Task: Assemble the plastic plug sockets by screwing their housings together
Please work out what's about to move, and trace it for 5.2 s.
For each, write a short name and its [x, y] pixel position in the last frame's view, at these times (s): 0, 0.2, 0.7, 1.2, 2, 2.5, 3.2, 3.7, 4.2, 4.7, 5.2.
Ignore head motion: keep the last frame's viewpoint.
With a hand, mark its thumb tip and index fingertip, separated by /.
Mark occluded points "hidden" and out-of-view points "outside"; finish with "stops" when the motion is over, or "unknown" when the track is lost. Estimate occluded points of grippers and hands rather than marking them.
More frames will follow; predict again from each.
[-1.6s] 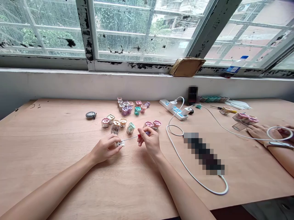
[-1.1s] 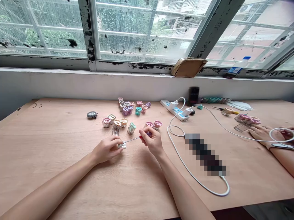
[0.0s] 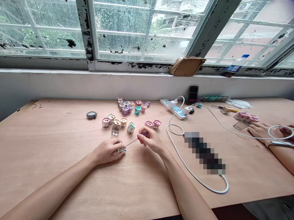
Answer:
left hand: [123, 151]/[125, 150] [122, 150]/[124, 145] [121, 150]/[124, 144] [121, 150]/[124, 144] stops
right hand: [136, 134]/[140, 137] [136, 137]/[139, 136] [136, 137]/[139, 140] [134, 136]/[142, 141] [135, 139]/[138, 141] [135, 140]/[139, 141] [134, 138]/[141, 143] [135, 138]/[139, 139] stops

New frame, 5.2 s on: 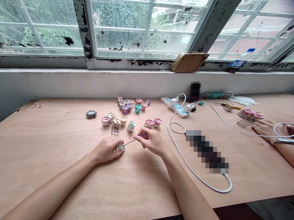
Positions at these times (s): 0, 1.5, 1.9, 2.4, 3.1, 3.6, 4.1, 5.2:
red and purple handled screwdriver: [136, 139] [137, 139] [137, 139] [137, 139] [139, 137] [146, 133] [151, 127] [152, 127]
cream plastic housing top: [120, 147] [120, 147] [120, 148] [120, 147] [119, 149] [119, 148] [116, 135] [117, 132]
clear plastic shell with label: [115, 129] [115, 129] [115, 129] [115, 129] [115, 129] [115, 129] hidden [117, 137]
left hand: [122, 149]/[123, 145] [122, 149]/[123, 146] [122, 149]/[122, 146] [121, 149]/[122, 146] [123, 150]/[123, 148] [122, 150]/[123, 147] [116, 137]/[115, 131] [118, 137]/[122, 131]
right hand: [133, 136]/[141, 139] [133, 134]/[140, 139] [134, 135]/[140, 139] [134, 135]/[139, 139] [139, 131]/[143, 137] [148, 126]/[150, 133] [154, 122]/[155, 128] [155, 122]/[156, 128]

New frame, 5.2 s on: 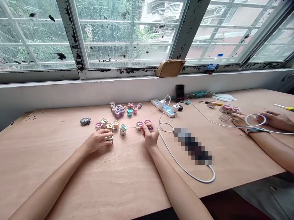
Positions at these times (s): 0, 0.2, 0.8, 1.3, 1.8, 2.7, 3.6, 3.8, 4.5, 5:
red and purple handled screwdriver: [141, 128] [140, 129] [140, 129] [141, 129] [141, 129] [142, 128] [143, 129] [144, 128] [152, 126] [153, 128]
cream plastic housing top: [109, 136] [110, 137] [109, 135] [110, 135] [110, 136] [109, 137] [79, 129] stops
clear plastic shell with label: [109, 141] [110, 141] [110, 140] [111, 139] [111, 140] [110, 142] [80, 133] stops
left hand: [111, 141]/[114, 134] [110, 141]/[115, 134] [111, 141]/[108, 137] [111, 141]/[110, 139] [110, 140]/[110, 139] [110, 142]/[110, 141] [81, 132]/[80, 124] [100, 134]/[102, 126] [122, 137]/[127, 130] [124, 133]/[126, 132]
right hand: [143, 123]/[145, 129] [143, 123]/[144, 129] [142, 124]/[144, 130] [142, 124]/[144, 129] [143, 124]/[145, 129] [145, 124]/[146, 128] [144, 125]/[146, 128] [145, 124]/[147, 128] [155, 122]/[156, 127] [152, 124]/[155, 129]

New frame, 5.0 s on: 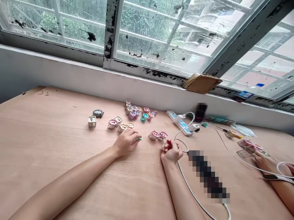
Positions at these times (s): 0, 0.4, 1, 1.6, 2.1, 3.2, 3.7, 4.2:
red and purple handled screwdriver: [168, 142] [163, 141] [155, 140] [138, 143] [130, 143] stops
mint green plastic housing top: [139, 139] [138, 139] [134, 148] [114, 146] [116, 145] [112, 140] [111, 139] [112, 142]
clear plastic shell: hidden hidden hidden [119, 148] [122, 148] [126, 149] [135, 144] hidden
left hand: [139, 139]/[142, 138] [140, 143]/[144, 137] [135, 151]/[141, 144] [116, 151]/[120, 142] [121, 150]/[120, 139] [117, 147]/[116, 137] [113, 147]/[116, 139] [114, 149]/[116, 141]
right hand: [170, 138]/[172, 143] [165, 138]/[167, 142] [161, 137]/[160, 141] [141, 141]/[141, 144] [121, 154]/[123, 141] [123, 151]/[123, 143] [136, 144]/[135, 135] unknown

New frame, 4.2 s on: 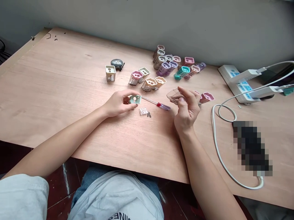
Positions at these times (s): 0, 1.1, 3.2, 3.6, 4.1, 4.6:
small clear plastic insert: [143, 112] [143, 112] hidden [149, 110] [154, 108] [150, 120]

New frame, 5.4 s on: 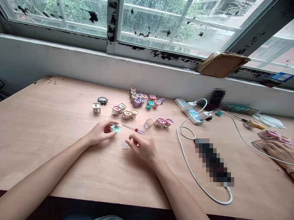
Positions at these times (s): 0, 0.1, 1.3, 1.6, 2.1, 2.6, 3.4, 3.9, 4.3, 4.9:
mint green plastic housing top: [116, 128] [116, 129] [119, 134] [119, 134] [120, 137] [119, 136] [119, 137] [119, 137] [120, 137] [120, 132]
small clear plastic insert: [125, 145] [125, 145] [130, 134] [133, 131] [130, 136] [134, 133] [124, 138] [124, 137] [125, 137] [123, 132]
left hand: [116, 133]/[119, 125] [117, 133]/[117, 125] [119, 139]/[120, 132] [119, 139]/[121, 132] [118, 140]/[121, 133] [117, 140]/[121, 133] [120, 142]/[124, 134] [120, 141]/[122, 133] [121, 141]/[122, 133] [121, 139]/[119, 130]
right hand: [127, 139]/[130, 142] [119, 146]/[126, 143] [129, 136]/[130, 131] [132, 134]/[130, 125] [131, 134]/[129, 125] [132, 131]/[130, 124] [123, 141]/[123, 135] [124, 141]/[119, 132] [125, 140]/[119, 133] [125, 140]/[126, 126]

